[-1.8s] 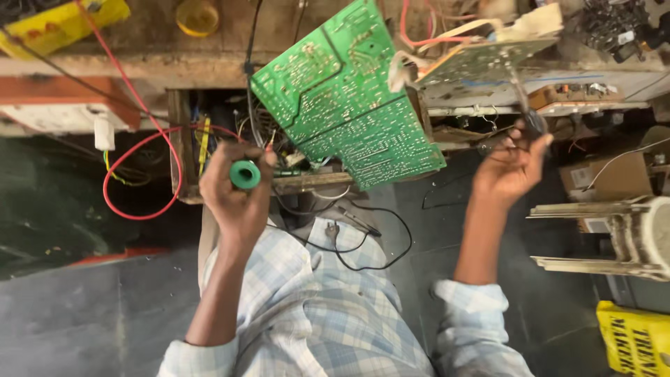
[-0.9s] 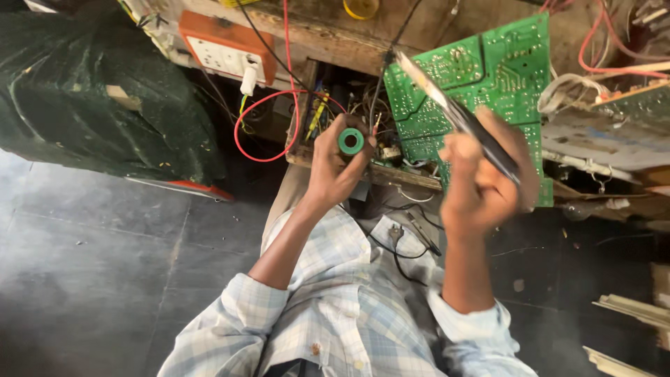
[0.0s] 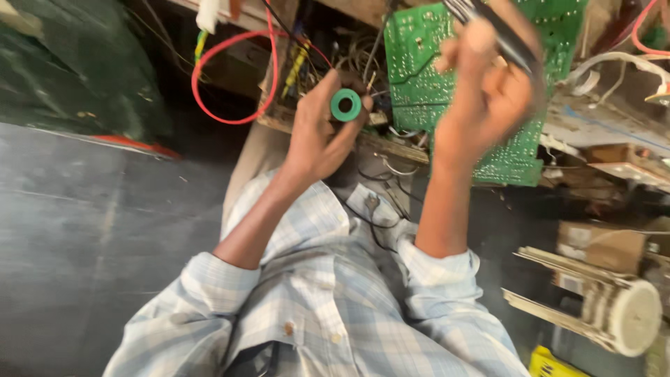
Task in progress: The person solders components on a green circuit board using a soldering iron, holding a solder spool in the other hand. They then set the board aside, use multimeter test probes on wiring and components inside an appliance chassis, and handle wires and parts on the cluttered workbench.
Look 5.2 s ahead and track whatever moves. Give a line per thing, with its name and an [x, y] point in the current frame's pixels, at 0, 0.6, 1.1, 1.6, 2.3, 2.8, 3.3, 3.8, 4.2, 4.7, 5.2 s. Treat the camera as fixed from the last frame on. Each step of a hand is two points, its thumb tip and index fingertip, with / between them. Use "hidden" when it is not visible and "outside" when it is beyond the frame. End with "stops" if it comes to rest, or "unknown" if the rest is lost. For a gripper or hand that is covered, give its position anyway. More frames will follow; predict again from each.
black-handled soldering iron: [479, 15] [509, 217] [505, 213] [502, 211] [510, 208] [506, 209] [510, 207] [502, 205] [505, 204] [506, 204] [509, 212]
green solder spool: [345, 105] [362, 97] stops
left hand: [367, 107]/[357, 94] [385, 96]/[368, 89] stops
right hand: [477, 45]/[494, 17] [520, 251]/[542, 233] [507, 236]/[526, 221] [506, 236]/[526, 219] [519, 236]/[538, 215] [521, 236]/[529, 213] [523, 236]/[533, 211] [520, 237]/[519, 210] [524, 239]/[522, 211] [526, 238]/[522, 210] [537, 245]/[528, 217]

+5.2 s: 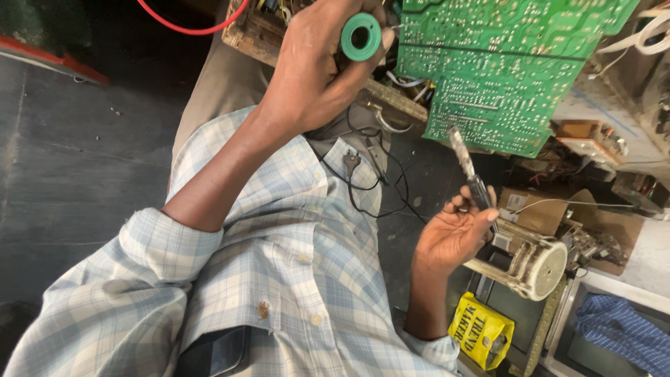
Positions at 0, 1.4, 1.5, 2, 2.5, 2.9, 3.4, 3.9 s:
black-handled soldering iron: [474, 183] [544, 169] [547, 165] [564, 133] stops
green solder spool: [360, 37] [388, 64] [416, 68] [500, 41] [493, 44] [498, 44] [500, 44] [503, 43]
left hand: [383, 42]/[368, 25] [400, 72]/[406, 50] [421, 75]/[431, 47] [494, 55]/[506, 19] [488, 60]/[498, 23] [489, 59]/[500, 24] [490, 57]/[502, 23] [497, 57]/[505, 25]
right hand: [495, 217]/[490, 189] [565, 221]/[571, 186] [569, 215]/[573, 184] [587, 182]/[591, 152] [589, 178]/[588, 148] [596, 172]/[577, 146] [598, 174]/[580, 145] [595, 174]/[583, 146]

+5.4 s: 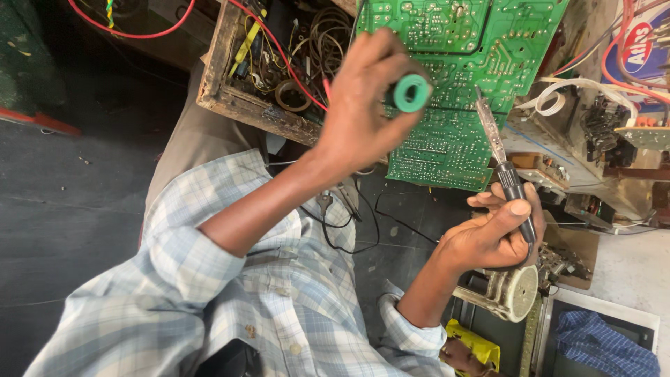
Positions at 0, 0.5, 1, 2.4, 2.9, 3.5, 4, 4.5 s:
black-handled soldering iron: [505, 169] [498, 170] [489, 169] stops
green solder spool: [410, 93] [350, 83] stops
left hand: [416, 102]/[415, 81] [367, 82]/[357, 71] [369, 84]/[359, 73] [368, 88]/[360, 74] stops
right hand: [526, 207]/[528, 185] [511, 204]/[527, 187] [494, 195]/[514, 185] stops

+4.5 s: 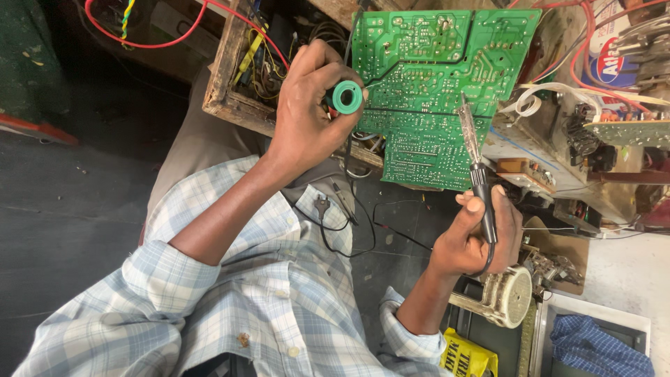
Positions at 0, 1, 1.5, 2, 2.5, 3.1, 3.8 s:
black-handled soldering iron: [477, 171] [478, 171] [480, 171] [477, 171] [476, 171] [484, 176] [496, 194]
right hand: [482, 199]/[499, 186] [483, 199]/[502, 188] [484, 199]/[503, 187] [481, 198]/[499, 186] [479, 197]/[498, 185] [489, 205]/[507, 193] [507, 231]/[523, 215]

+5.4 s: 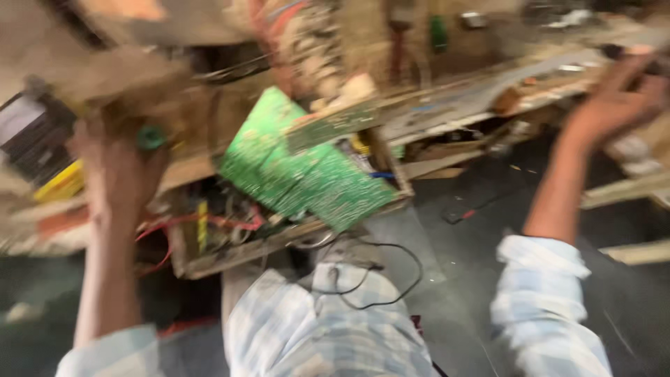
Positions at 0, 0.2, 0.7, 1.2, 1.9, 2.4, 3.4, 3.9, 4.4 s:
black-handled soldering iron: hidden [594, 59] [548, 52] hidden hidden hidden hidden hidden hidden
green solder spool: [151, 137] [149, 134] [141, 135] [132, 136] stops
large green circuit board: [304, 170] [304, 170] [304, 170] [304, 170] [295, 186] [317, 149] [317, 115] [318, 116] [311, 120]
thin white wires with connector: hidden hidden hidden [189, 85] [189, 85] [189, 85] [186, 64] [204, 63] [195, 65]
left hand: [166, 148]/[138, 128] [163, 143]/[132, 122] [192, 140]/[187, 117] [213, 127]/[208, 108] [214, 174]/[213, 157] [245, 190]/[245, 177] [192, 100]/[190, 85] [195, 99]/[186, 76] [173, 97]/[180, 91]

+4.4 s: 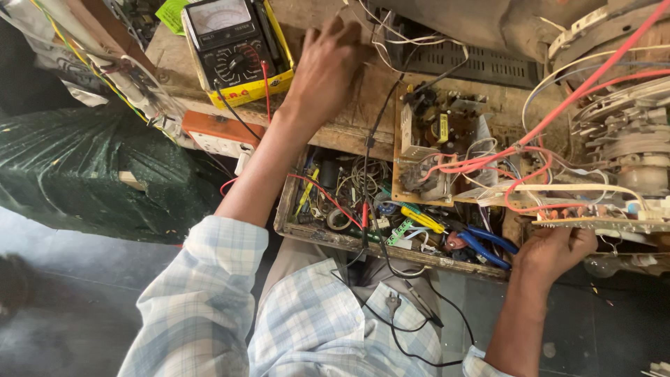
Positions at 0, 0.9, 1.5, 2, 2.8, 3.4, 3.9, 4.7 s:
large green circuit board: [476, 152] [481, 150] [470, 156] [470, 162] [468, 161] [467, 162] [467, 162] [469, 156]
thin white wires with connector: [403, 40] [388, 26] [422, 43] [427, 45] [425, 45] [431, 46] [417, 41] [412, 45]
left hand: [362, 60]/[370, 57] [428, 66]/[433, 59] [427, 76]/[431, 73] [443, 70]/[438, 73] [434, 64]/[420, 73] [427, 48]/[407, 70] [387, 7]/[388, 22] [376, 23]/[368, 9]
right hand: [574, 207]/[561, 212] [617, 180]/[636, 173] [494, 99]/[493, 86] [492, 100]/[490, 94] [492, 103]/[487, 93] [493, 105]/[487, 93] [494, 110]/[490, 97] [495, 103]/[490, 94]

